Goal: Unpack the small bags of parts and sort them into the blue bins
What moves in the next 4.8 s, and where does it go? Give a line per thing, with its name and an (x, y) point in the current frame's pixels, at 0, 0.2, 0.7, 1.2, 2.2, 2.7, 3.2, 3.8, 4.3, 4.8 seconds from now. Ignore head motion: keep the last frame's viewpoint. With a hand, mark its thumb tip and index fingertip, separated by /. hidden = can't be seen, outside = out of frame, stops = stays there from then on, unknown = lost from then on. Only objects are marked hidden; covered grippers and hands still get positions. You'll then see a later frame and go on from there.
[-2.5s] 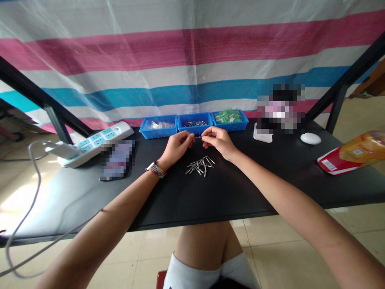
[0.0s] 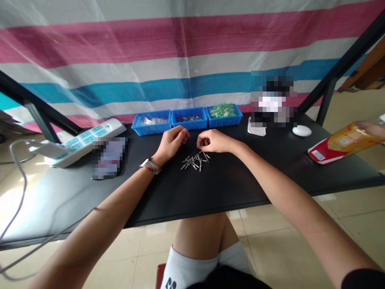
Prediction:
small metal pin: hidden (199, 151) (195, 136) (194, 132) (193, 130) (193, 130) (194, 130) (194, 130) hidden hidden
left hand: (189, 129)/(189, 138) (189, 129)/(189, 138) (194, 138)/(191, 138) (191, 131)/(187, 138) (190, 129)/(191, 136) (190, 130)/(188, 133) (192, 132)/(188, 134) (190, 129)/(189, 137) stops
right hand: (202, 149)/(199, 149) (204, 151)/(202, 152) (196, 135)/(198, 133) (195, 133)/(199, 131) (197, 132)/(197, 130) (196, 130)/(196, 133) (194, 129)/(197, 131) (198, 132)/(200, 130) (201, 124)/(198, 125) (194, 147)/(191, 148)

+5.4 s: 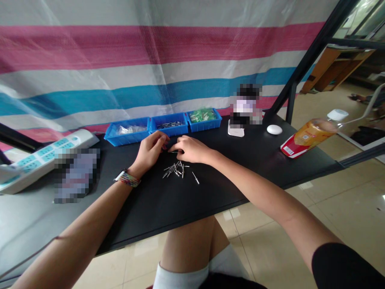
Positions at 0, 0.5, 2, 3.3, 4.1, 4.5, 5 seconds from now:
small metal pin: (170, 152) (179, 147) (172, 137) hidden hidden hidden hidden
small metal pin: hidden hidden hidden (191, 150) (173, 139) stops
right hand: (179, 153)/(170, 153) (183, 151)/(176, 149) (175, 137)/(177, 134) (197, 153)/(198, 152) (176, 140)/(176, 137) (172, 135)/(178, 139) (174, 135)/(178, 135)

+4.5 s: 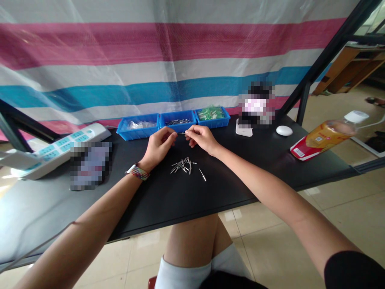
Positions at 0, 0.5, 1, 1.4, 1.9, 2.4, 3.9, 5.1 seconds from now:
small metal pin: (182, 134) (181, 134) (189, 123) hidden hidden hidden hidden hidden
small metal pin: hidden hidden hidden hidden hidden (186, 156) (182, 134) (191, 126)
right hand: (181, 131)/(187, 136) (183, 132)/(186, 132) (186, 123)/(191, 124) (186, 144)/(186, 145) (189, 160)/(189, 159) (187, 155)/(185, 155) (183, 131)/(186, 136) (194, 126)/(191, 126)

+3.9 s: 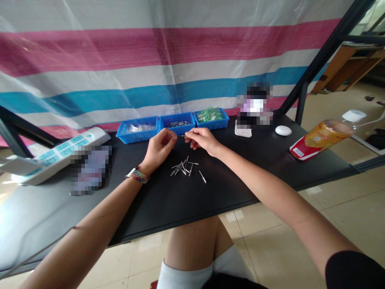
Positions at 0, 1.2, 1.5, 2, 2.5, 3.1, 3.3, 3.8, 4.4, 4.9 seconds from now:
small metal pin: (181, 136) (191, 127) hidden hidden hidden hidden hidden hidden hidden hidden
small metal pin: (186, 161) (186, 161) (186, 160) (185, 151) (182, 140) (181, 137) (180, 136) (181, 136) (185, 128) hidden
right hand: (182, 133)/(186, 138) (193, 128)/(190, 128) (192, 157)/(187, 160) (190, 151)/(188, 148) (185, 138)/(184, 137) (181, 134)/(186, 138) (180, 133)/(185, 139) (184, 136)/(186, 134) (185, 129)/(188, 128) (186, 158)/(182, 160)

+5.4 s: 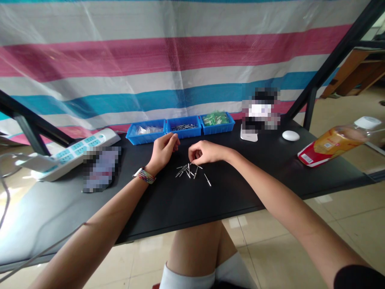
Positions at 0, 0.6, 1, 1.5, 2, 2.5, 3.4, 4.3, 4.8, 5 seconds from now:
small metal pin: (191, 163) (190, 144) (188, 140) (185, 139) hidden hidden hidden hidden hidden hidden
small metal pin: hidden (181, 165) (181, 165) (181, 165) (181, 165) (181, 164) (186, 140) stops
left hand: (179, 134)/(179, 145) (189, 146)/(186, 148) (185, 139)/(182, 145) (182, 137)/(179, 145) (181, 139)/(178, 145) (181, 139)/(178, 145) (185, 143)/(181, 143) (184, 143)/(181, 143) (183, 136)/(180, 143) (182, 135)/(180, 143)
right hand: (195, 164)/(193, 163) (192, 141)/(191, 140) (190, 141)/(192, 139) (188, 138)/(192, 138) (189, 148)/(187, 149) (181, 166)/(180, 167) (188, 135)/(193, 137) (187, 134)/(192, 139) (188, 140)/(192, 137) (188, 140)/(191, 139)

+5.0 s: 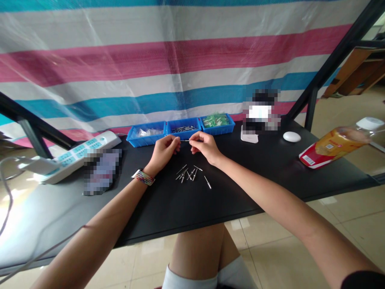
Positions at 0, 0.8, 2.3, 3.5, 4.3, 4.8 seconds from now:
small metal pin: (182, 169) (182, 169) (186, 141) (186, 141) (191, 137) hidden
right hand: (188, 142)/(191, 141) (188, 162)/(186, 164) (187, 140)/(191, 146) (188, 139)/(190, 142) (191, 136)/(194, 137) (188, 157)/(185, 159)

